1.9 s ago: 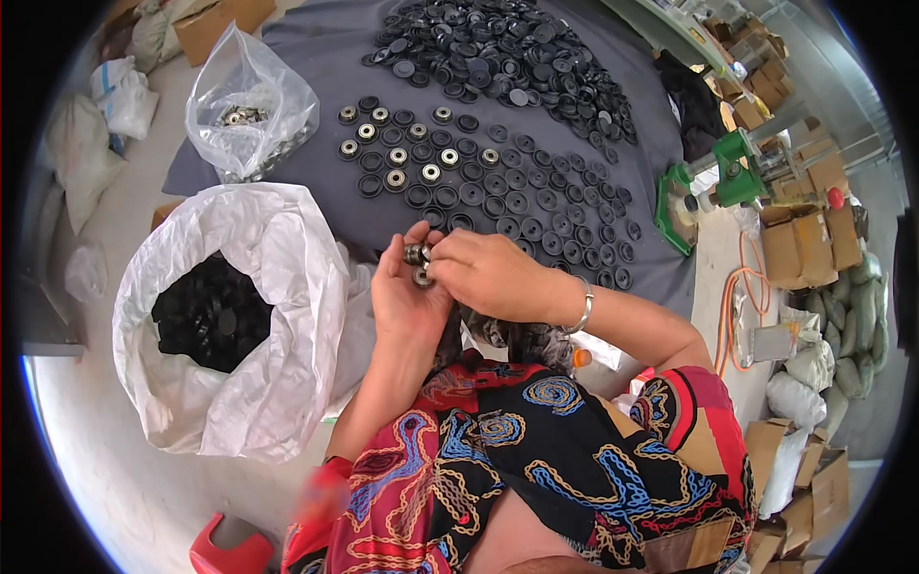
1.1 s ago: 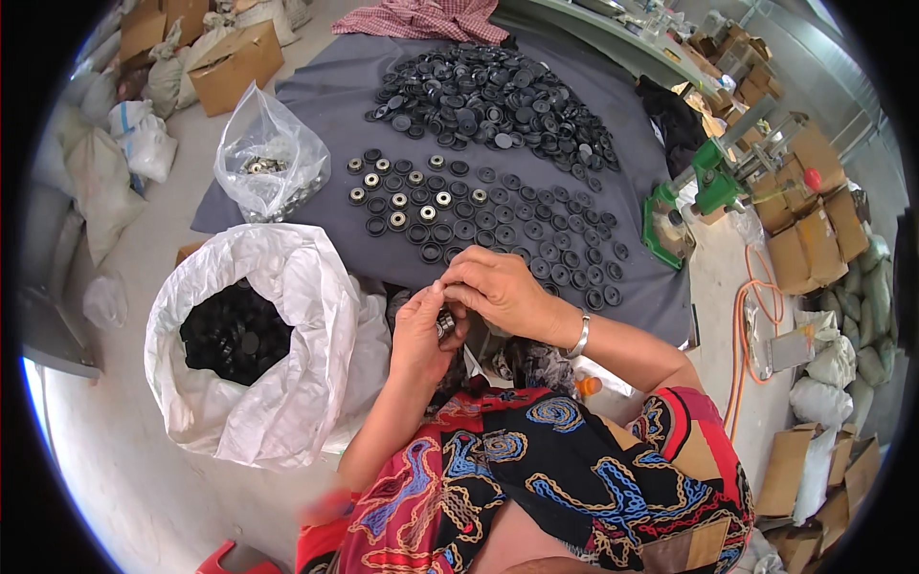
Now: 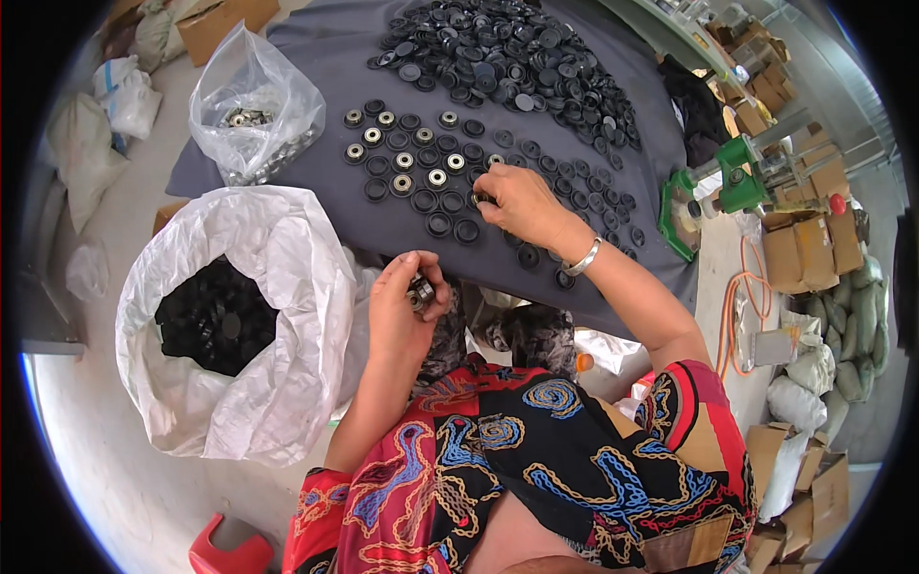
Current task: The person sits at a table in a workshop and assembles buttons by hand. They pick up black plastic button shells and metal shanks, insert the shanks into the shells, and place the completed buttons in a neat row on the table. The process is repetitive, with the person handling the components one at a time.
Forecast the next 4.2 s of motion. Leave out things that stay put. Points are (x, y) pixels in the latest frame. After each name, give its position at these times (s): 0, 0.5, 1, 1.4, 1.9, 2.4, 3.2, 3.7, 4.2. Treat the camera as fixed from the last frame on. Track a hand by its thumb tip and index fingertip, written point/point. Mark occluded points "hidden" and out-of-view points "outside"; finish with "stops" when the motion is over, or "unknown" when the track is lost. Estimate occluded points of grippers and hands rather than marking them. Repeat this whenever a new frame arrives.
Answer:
first handful of metal shanks: (419, 291) (428, 283) (444, 302) (439, 293) (436, 283) (448, 286) (463, 303) (448, 294) (432, 283)
round metal shank: hidden hidden hidden hidden hidden hidden (474, 266) (469, 260) (506, 135)
left hand: (410, 255)/(429, 260) (404, 250)/(441, 248) (427, 263)/(452, 257) (417, 257)/(450, 256) (414, 249)/(447, 249) (424, 250)/(461, 249) (455, 255)/(474, 279) (450, 247)/(471, 274) (421, 243)/(447, 258)
right hand: (483, 204)/(483, 191) (481, 210)/(480, 196) (472, 310)/(462, 297) (507, 206)/(505, 192) (504, 197)/(502, 183) (478, 253)/(478, 236) (474, 277)/(469, 255) (472, 277)/(471, 261) (513, 143)/(508, 130)

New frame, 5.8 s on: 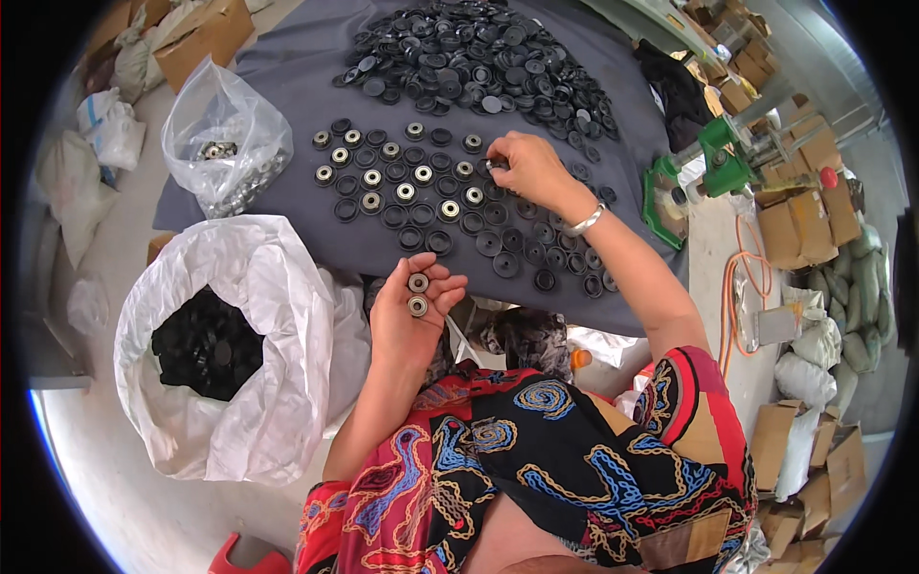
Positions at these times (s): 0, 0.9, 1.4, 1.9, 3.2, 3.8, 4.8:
first handful of metal shanks: (418, 294) (422, 292) (429, 304) (408, 297) (504, 185) (495, 185) (495, 185)
round metal shank: hidden hidden (464, 206) (500, 147) stops
left hand: (400, 261)/(429, 258) (393, 261)/(431, 252) (407, 255)/(449, 249) (384, 253)/(421, 245) (365, 249)/(407, 237) (325, 204)/(346, 187) (237, 157)/(231, 137)
right hand: (495, 170)/(495, 157) (454, 243)/(448, 227) (475, 220)/(469, 202) (506, 154)/(501, 143) (505, 194)/(503, 182) (507, 185)/(504, 173) (549, 257)/(548, 249)

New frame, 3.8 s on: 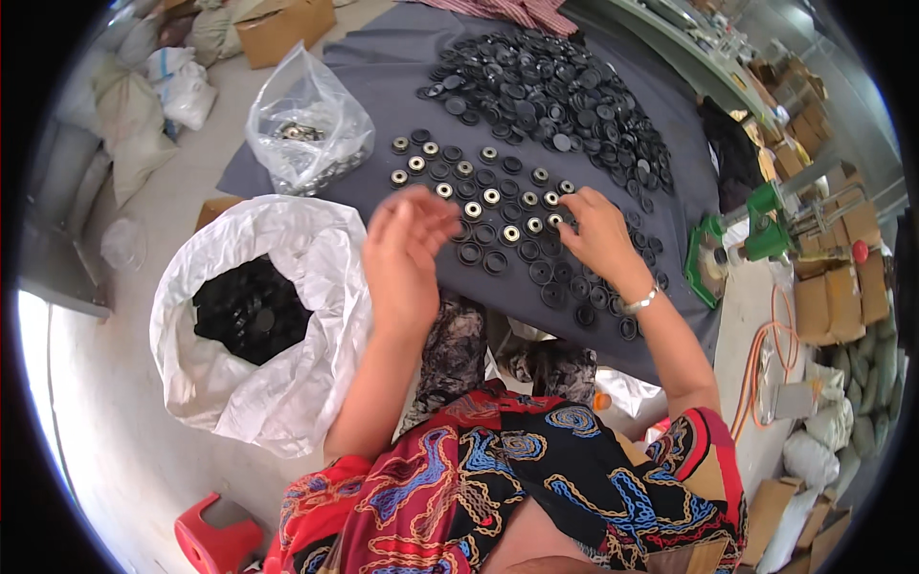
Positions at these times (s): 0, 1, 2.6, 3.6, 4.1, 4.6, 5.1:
second handful of metal shanks: hidden hidden (318, 86) (505, 352) (491, 341) (487, 342) (487, 348)
left hand: (403, 204)/(425, 193) (312, 142)/(309, 122) (302, 64)/(310, 58) (503, 323)/(521, 318) (480, 308)/(503, 314) stops
right hand: (566, 221)/(565, 208) (593, 293)/(594, 286) (621, 309)/(624, 305) (532, 358)/(532, 345) (548, 278)/(549, 264) (540, 276)/(543, 260) (501, 362)/(502, 342)

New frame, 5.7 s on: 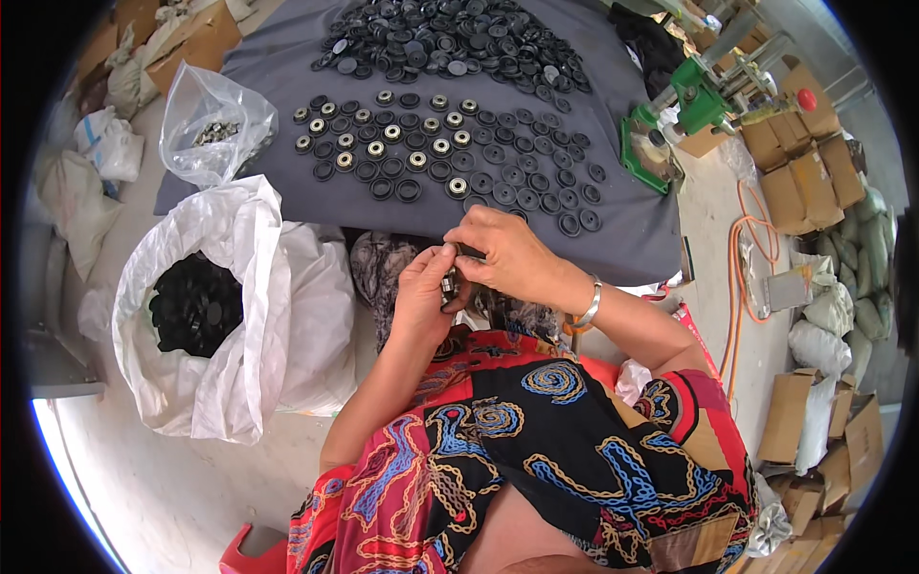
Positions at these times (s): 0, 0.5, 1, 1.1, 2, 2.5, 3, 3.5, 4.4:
second handful of metal shanks: (449, 287) (417, 266) (421, 267) (425, 267) (459, 294) (428, 276) (434, 273) (442, 287) (449, 283)
round metal shank: (455, 248) (468, 156) stops
round metal shank: hidden hidden hidden hidden (470, 258) (481, 209) stops
left hand: (445, 246)/(454, 255) (399, 232)/(423, 236) (397, 233)/(429, 229) (398, 229)/(437, 227) (461, 253)/(462, 269) (423, 239)/(434, 246) (421, 238)/(442, 246) (420, 242)/(449, 245) (445, 239)/(457, 253)
right hand: (461, 265)/(457, 247) (473, 163)/(473, 151) (470, 167)/(471, 155) (466, 172)/(465, 159) (472, 269)/(463, 251) (486, 220)/(486, 203) (484, 216)/(489, 204) (449, 283)/(453, 274) (463, 252)/(461, 243)

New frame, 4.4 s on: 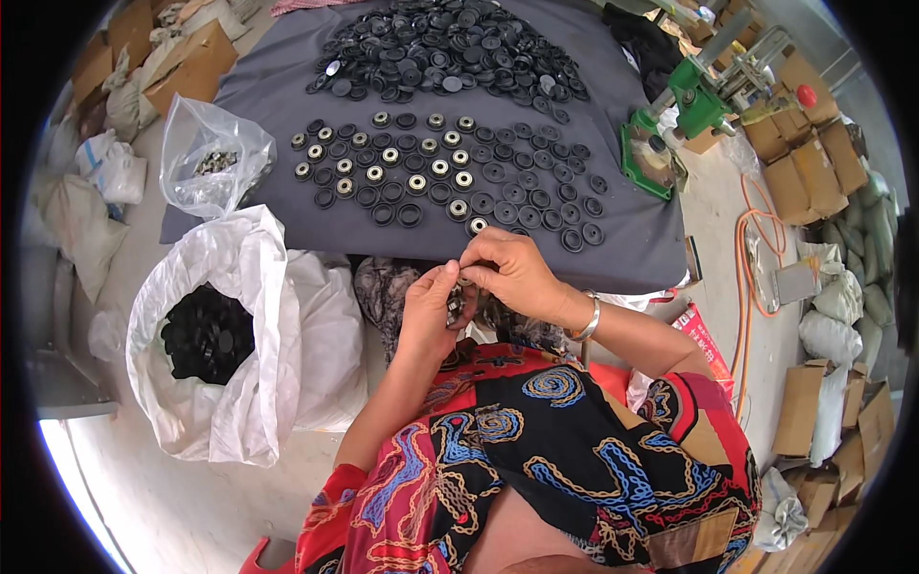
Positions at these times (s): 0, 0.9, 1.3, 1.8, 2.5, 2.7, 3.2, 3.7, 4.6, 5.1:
second handful of metal shanks: (455, 304) (440, 293) (432, 287) (441, 290) (449, 291) (441, 286) (441, 281) (445, 294) (432, 283) (428, 284)
round metal shank: (464, 273) (491, 202) (484, 201) stops
left hand: (449, 261)/(462, 274) (430, 257)/(448, 266) (413, 252)/(437, 257) (422, 260)/(450, 258) (435, 261)/(455, 265) (428, 258)/(445, 261) (420, 253)/(447, 253) (435, 264)/(460, 256) (418, 258)/(436, 255) (418, 259)/(433, 253)
right hand: (467, 274)/(465, 265) (497, 209)/(491, 195) (493, 206)/(485, 197) (454, 319)/(451, 300) (510, 186)/(503, 168) (504, 174)/(499, 163) (500, 173)/(499, 166) (469, 305)/(463, 292) (488, 156)/(486, 146) (502, 167)/(498, 161)

